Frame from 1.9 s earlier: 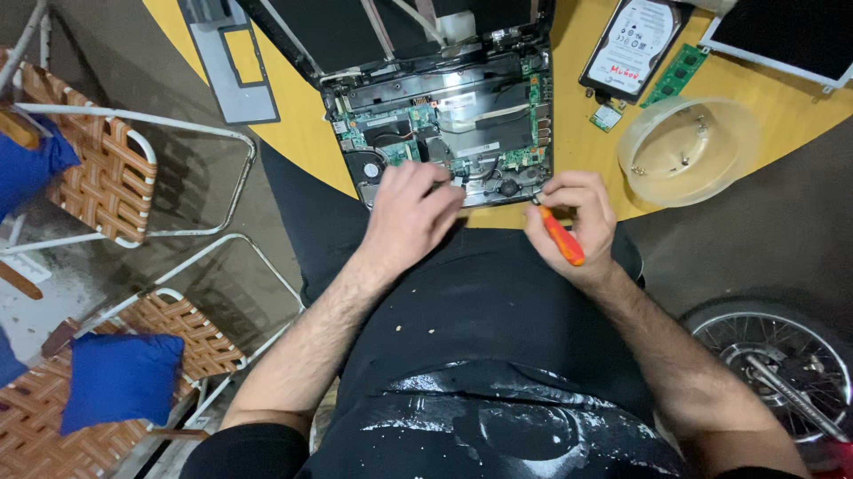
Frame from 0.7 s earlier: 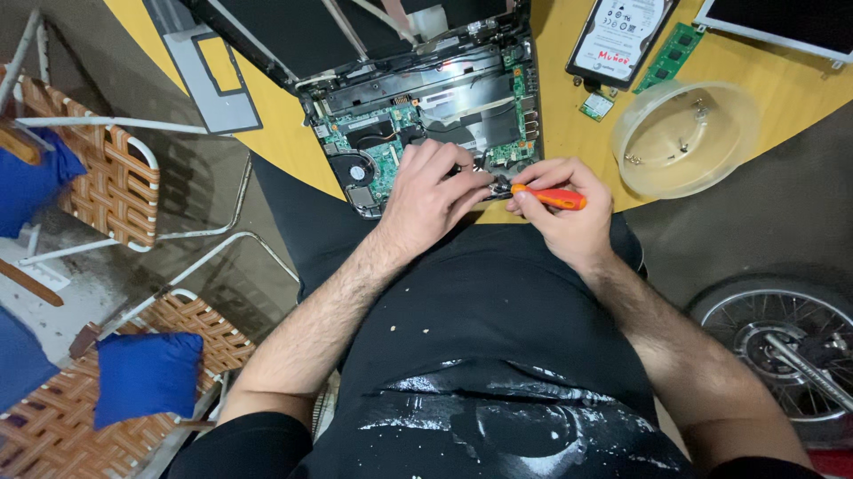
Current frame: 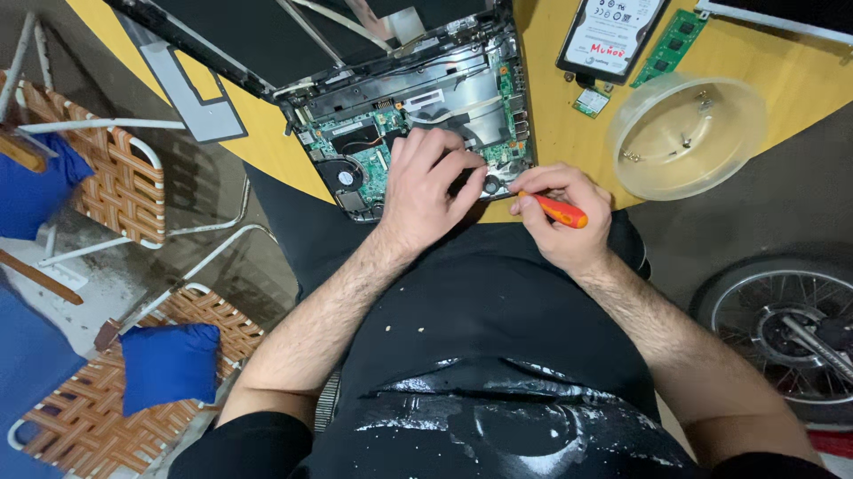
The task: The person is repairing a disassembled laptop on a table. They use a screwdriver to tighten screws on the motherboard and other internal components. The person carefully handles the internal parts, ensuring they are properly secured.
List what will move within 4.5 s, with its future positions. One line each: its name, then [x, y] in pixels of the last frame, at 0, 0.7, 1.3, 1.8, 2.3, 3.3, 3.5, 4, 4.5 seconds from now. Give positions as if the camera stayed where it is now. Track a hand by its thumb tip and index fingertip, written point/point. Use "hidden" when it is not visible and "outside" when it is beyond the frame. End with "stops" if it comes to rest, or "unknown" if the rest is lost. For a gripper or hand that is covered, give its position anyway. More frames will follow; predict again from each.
orange-red screwdriver: [550, 208] [537, 206] [537, 204] [534, 205] stops
right hand: [523, 192]/[530, 191] [513, 187]/[529, 195] stops

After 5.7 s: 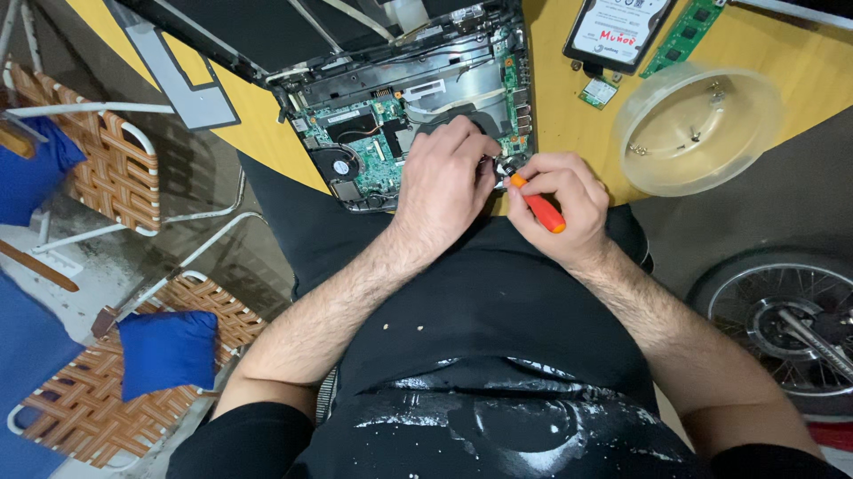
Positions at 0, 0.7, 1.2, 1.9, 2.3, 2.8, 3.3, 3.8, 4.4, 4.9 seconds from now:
orange-red screwdriver: [536, 204] [534, 201] [535, 200] [541, 184] [540, 184] [542, 183] [542, 183] [543, 183] [546, 173] [550, 173]
right hand: [513, 183]/[525, 192] [511, 179]/[523, 190] [510, 180]/[525, 189] [507, 168]/[525, 175] [507, 166]/[526, 174] [504, 165]/[529, 174] [506, 165]/[528, 174] [506, 165]/[528, 175] [514, 162]/[537, 165] [516, 160]/[542, 162]

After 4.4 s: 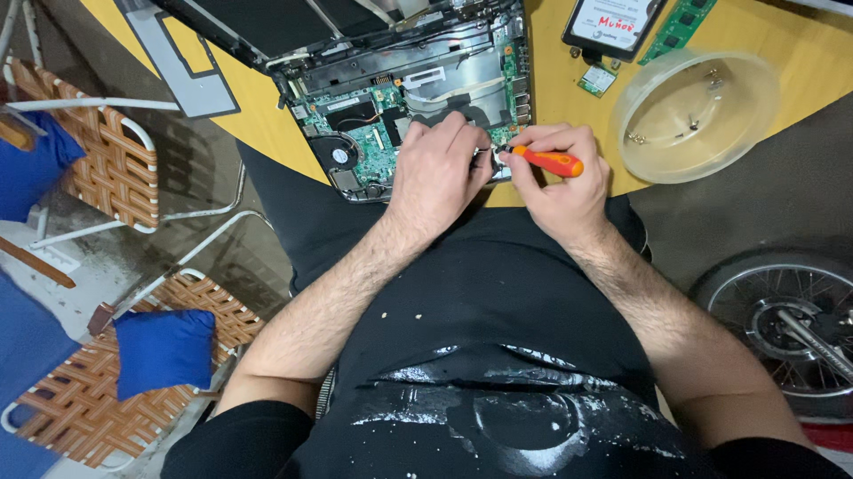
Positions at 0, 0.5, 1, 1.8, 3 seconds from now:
orange-red screwdriver: [545, 160] [549, 160] [544, 161] [555, 174] [548, 168]
left hand: [485, 150]/[482, 148] [481, 152]/[480, 147] [483, 152]/[480, 147] [480, 150]/[474, 141] [416, 201]/[415, 172]
right hand: [513, 149]/[536, 151] [516, 146]/[541, 149] [510, 148]/[534, 152] [522, 162]/[545, 162] [541, 169]/[541, 136]

